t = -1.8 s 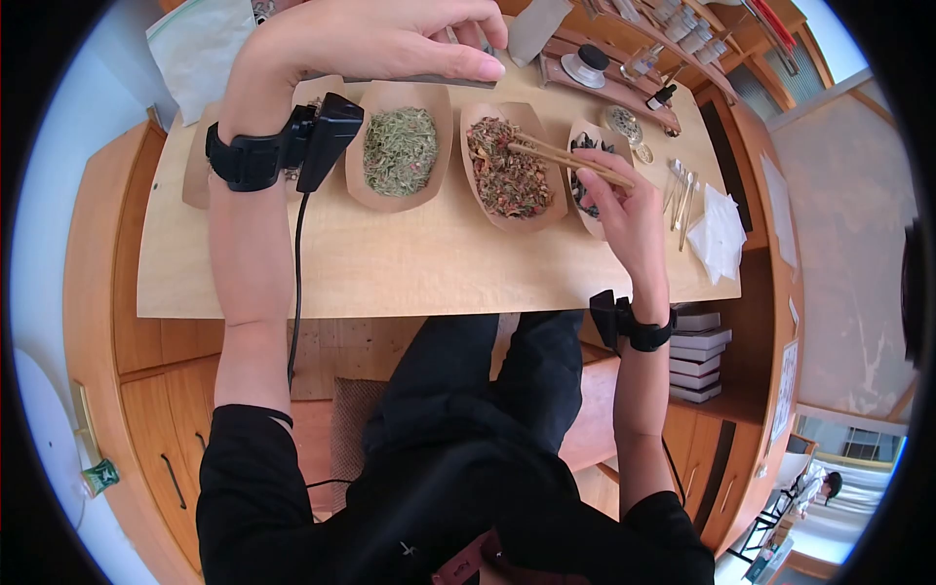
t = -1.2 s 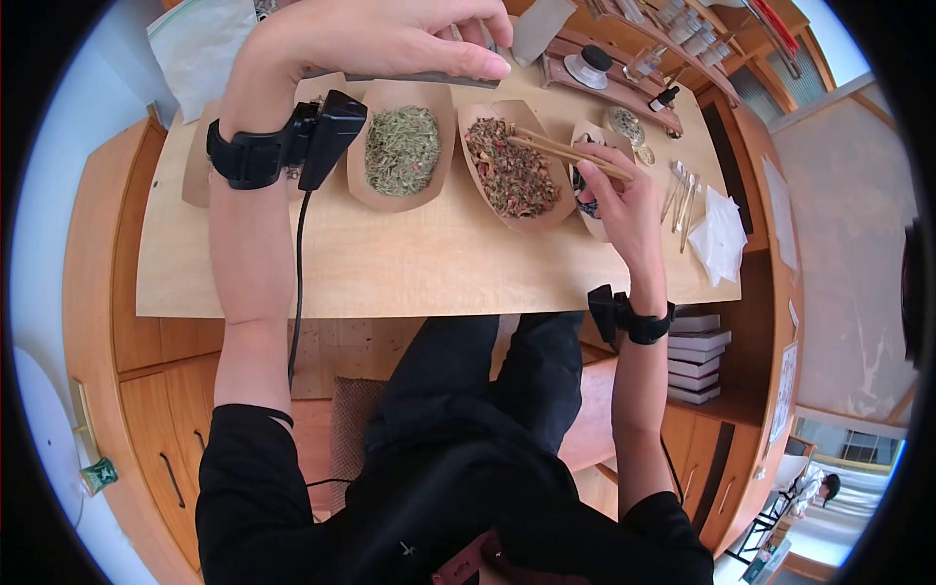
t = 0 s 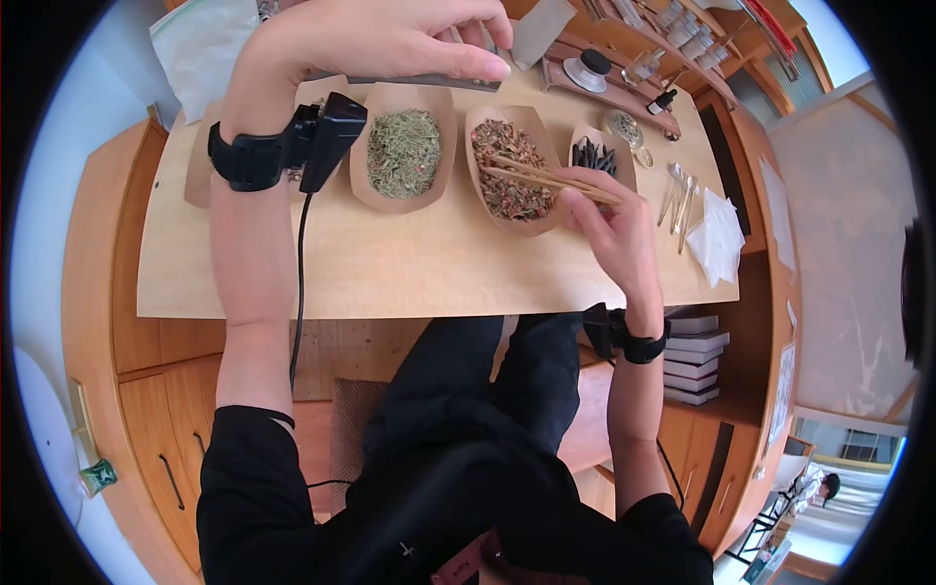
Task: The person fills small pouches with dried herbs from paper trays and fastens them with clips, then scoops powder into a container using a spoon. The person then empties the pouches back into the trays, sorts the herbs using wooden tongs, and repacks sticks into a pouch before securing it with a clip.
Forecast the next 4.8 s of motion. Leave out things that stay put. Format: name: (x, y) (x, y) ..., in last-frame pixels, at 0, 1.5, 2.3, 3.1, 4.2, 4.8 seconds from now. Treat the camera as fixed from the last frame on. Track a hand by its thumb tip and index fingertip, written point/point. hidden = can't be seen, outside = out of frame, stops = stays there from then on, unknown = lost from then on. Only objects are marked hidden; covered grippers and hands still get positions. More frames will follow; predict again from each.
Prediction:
wooden tongs: (550, 178) (450, 121) (411, 76) (434, 81) (425, 101) (439, 94)
left hand: (503, 64)/(487, 48) (453, 29)/(444, 15) (340, 11)/(335, 7) (363, 24)/(369, 15) stops
right hand: (575, 190)/(569, 173) (463, 126)/(460, 113) (419, 77)/(416, 73) (440, 85)/(432, 80) (427, 106)/(422, 96) (441, 97)/(444, 90)

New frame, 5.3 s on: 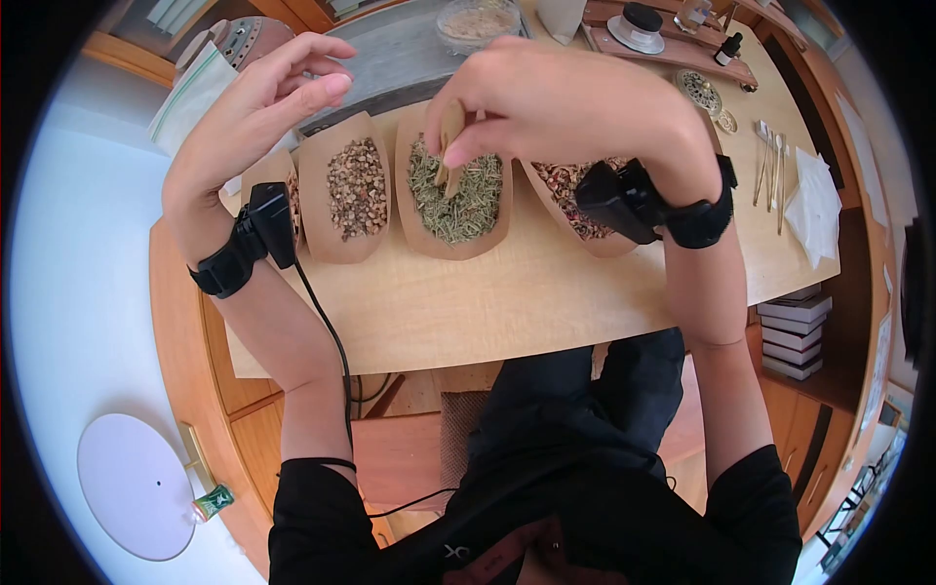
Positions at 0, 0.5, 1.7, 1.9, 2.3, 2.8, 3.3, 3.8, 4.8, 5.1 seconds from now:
wooden tongs: (452, 142) (470, 133) (456, 127) (459, 123) (474, 88) (447, 112) (386, 117) (364, 175) (357, 179) (360, 168)
left hand: (342, 81)/(351, 60) (346, 79)/(357, 59) (346, 81)/(355, 60) (346, 79)/(355, 60) (344, 80)/(354, 59) (345, 81)/(354, 60) (311, 78)/(328, 59) (316, 78)/(333, 55) (324, 83)/(337, 56) (327, 84)/(338, 57)
right hand: (445, 156)/(438, 135) (472, 140)/(469, 125) (455, 138)/(455, 123) (459, 129)/(458, 117) (479, 98)/(474, 96) (450, 129)/(462, 115) (390, 133)/(379, 114) (376, 187)/(358, 173) (370, 185)/(353, 174) (374, 179)/(358, 171)

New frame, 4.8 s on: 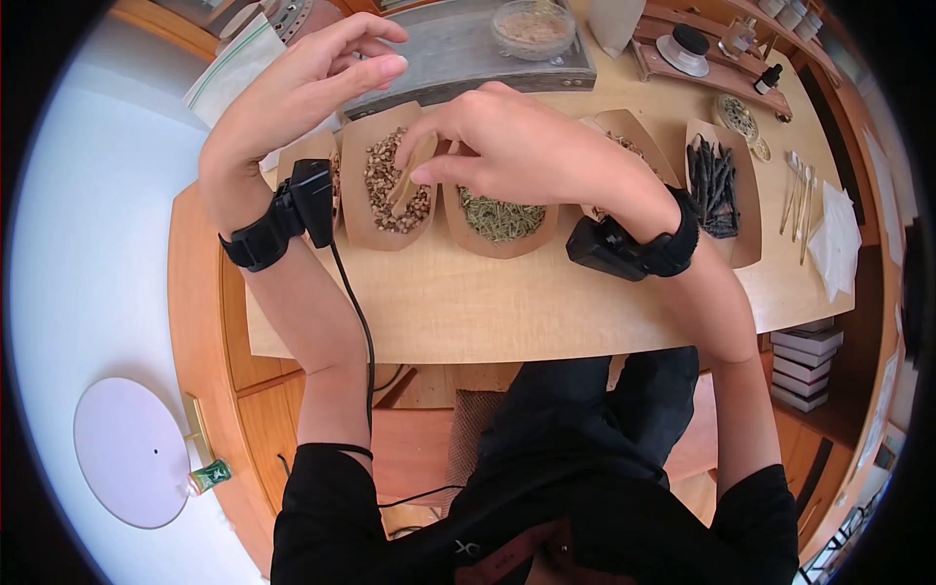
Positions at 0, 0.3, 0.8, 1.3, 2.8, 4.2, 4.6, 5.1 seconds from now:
wooden tongs: (414, 165) (416, 156) (432, 120) (404, 176) (433, 155) (437, 158) (434, 145) (423, 135)
left hand: (392, 65)/(403, 41) (394, 67)/(404, 43) (394, 64)/(403, 43) (395, 65)/(404, 43) (392, 67)/(401, 43) (317, 56)/(335, 39) (321, 56)/(339, 40) (310, 56)/(331, 40)
right hand: (427, 173)/(409, 160) (430, 168)/(414, 158) (431, 124)/(432, 118) (418, 182)/(408, 174) (444, 153)/(435, 149) (450, 155)/(441, 148) (447, 148)/(442, 141) (443, 137)/(430, 128)

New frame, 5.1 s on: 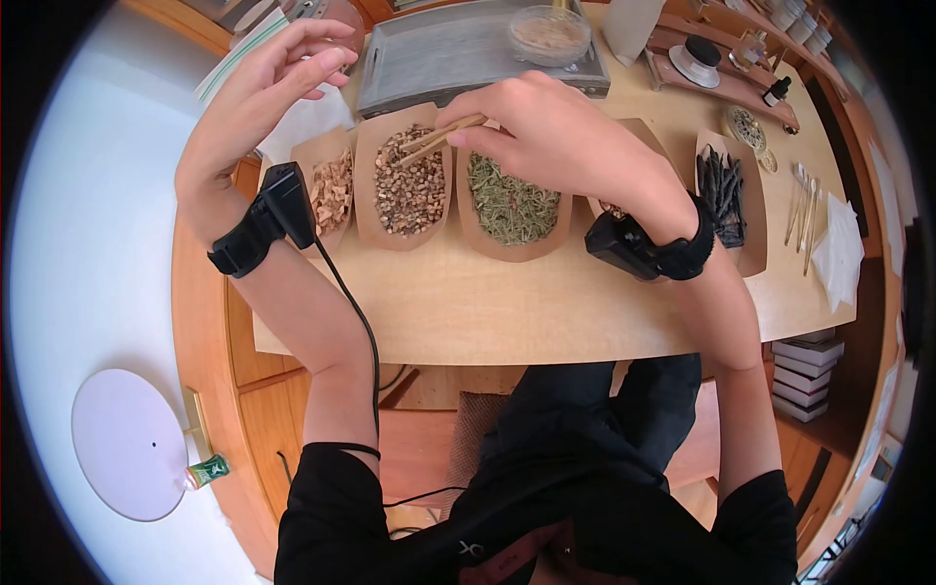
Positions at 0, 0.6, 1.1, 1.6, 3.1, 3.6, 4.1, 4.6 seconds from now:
wooden tongs: (442, 136) (371, 157) (308, 187) (317, 165) (326, 162) (316, 171) (317, 168) (320, 181)
left hand: (333, 51)/(353, 37) (249, 68)/(275, 45) (223, 84)/(240, 60) (216, 86)/(231, 66) (220, 78)/(247, 50) (221, 75)/(249, 47) (218, 80)/(240, 51) unknown
right hand: (463, 139)/(449, 130) (398, 156)/(389, 140) (319, 189)/(318, 180) (332, 166)/(330, 157) (342, 159)/(337, 146) (328, 169)/(346, 163) (330, 171)/(347, 163) (332, 183)/(340, 176)

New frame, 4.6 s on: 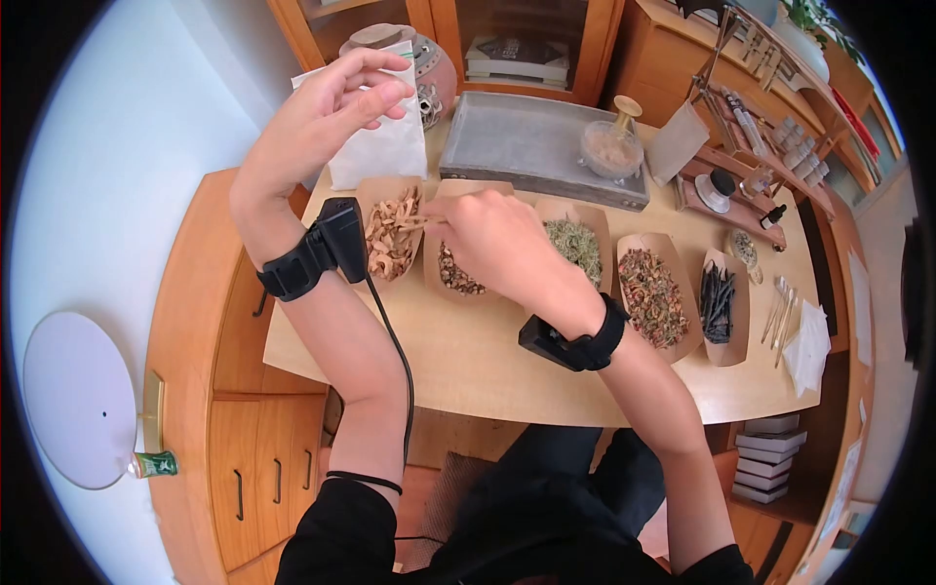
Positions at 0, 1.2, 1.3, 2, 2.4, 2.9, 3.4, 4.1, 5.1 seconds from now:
wooden tongs: (426, 221) (417, 204) (418, 207) (606, 250) (815, 333) (769, 344) (772, 344) (778, 346) (767, 338)
right hand: (439, 227)/(444, 224) (430, 217)/(427, 204) (433, 221)/(431, 208) (639, 275)/(626, 247) (819, 354)/(819, 339) (765, 371)/(775, 358) (774, 354)/(784, 346) (757, 363)/(768, 351) (749, 361)/(760, 346)

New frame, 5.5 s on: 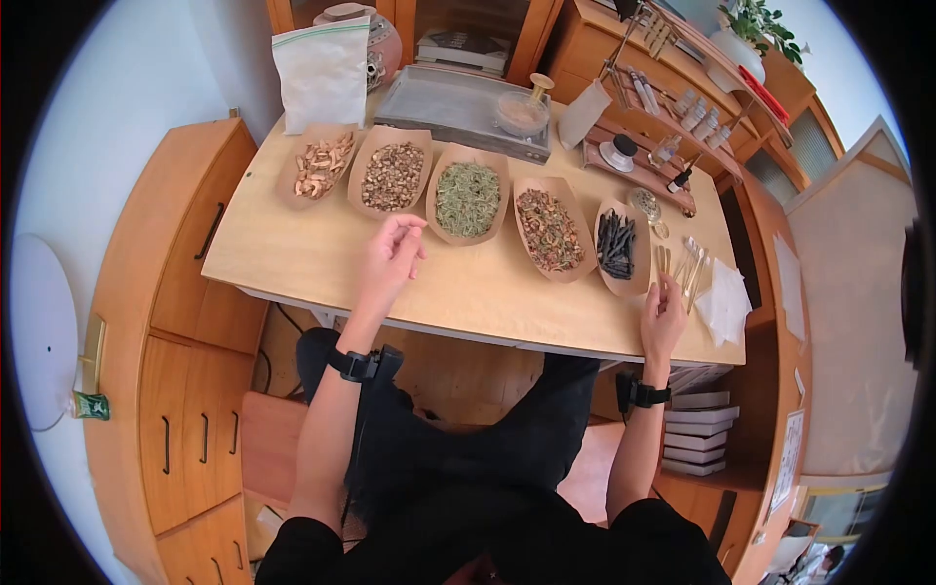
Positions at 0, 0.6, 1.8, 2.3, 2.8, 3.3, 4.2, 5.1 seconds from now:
wooden tongs: (663, 271) (665, 270) (664, 280) (664, 280) (676, 274) (621, 252) (592, 235) (519, 171)
left hand: (418, 228)/(424, 226) (441, 233)/(441, 226) (443, 227)/(451, 223) (463, 242)/(472, 238) (461, 241)/(472, 238) (462, 242)/(475, 239) (514, 273)/(536, 262) (491, 252)/(514, 246)
right hand: (654, 287)/(662, 275) (661, 284)/(667, 276) (681, 295)/(686, 287) (667, 311)/(675, 316) (694, 294)/(699, 304) (656, 274)/(664, 282) (619, 258)/(630, 266) (529, 175)/(541, 177)

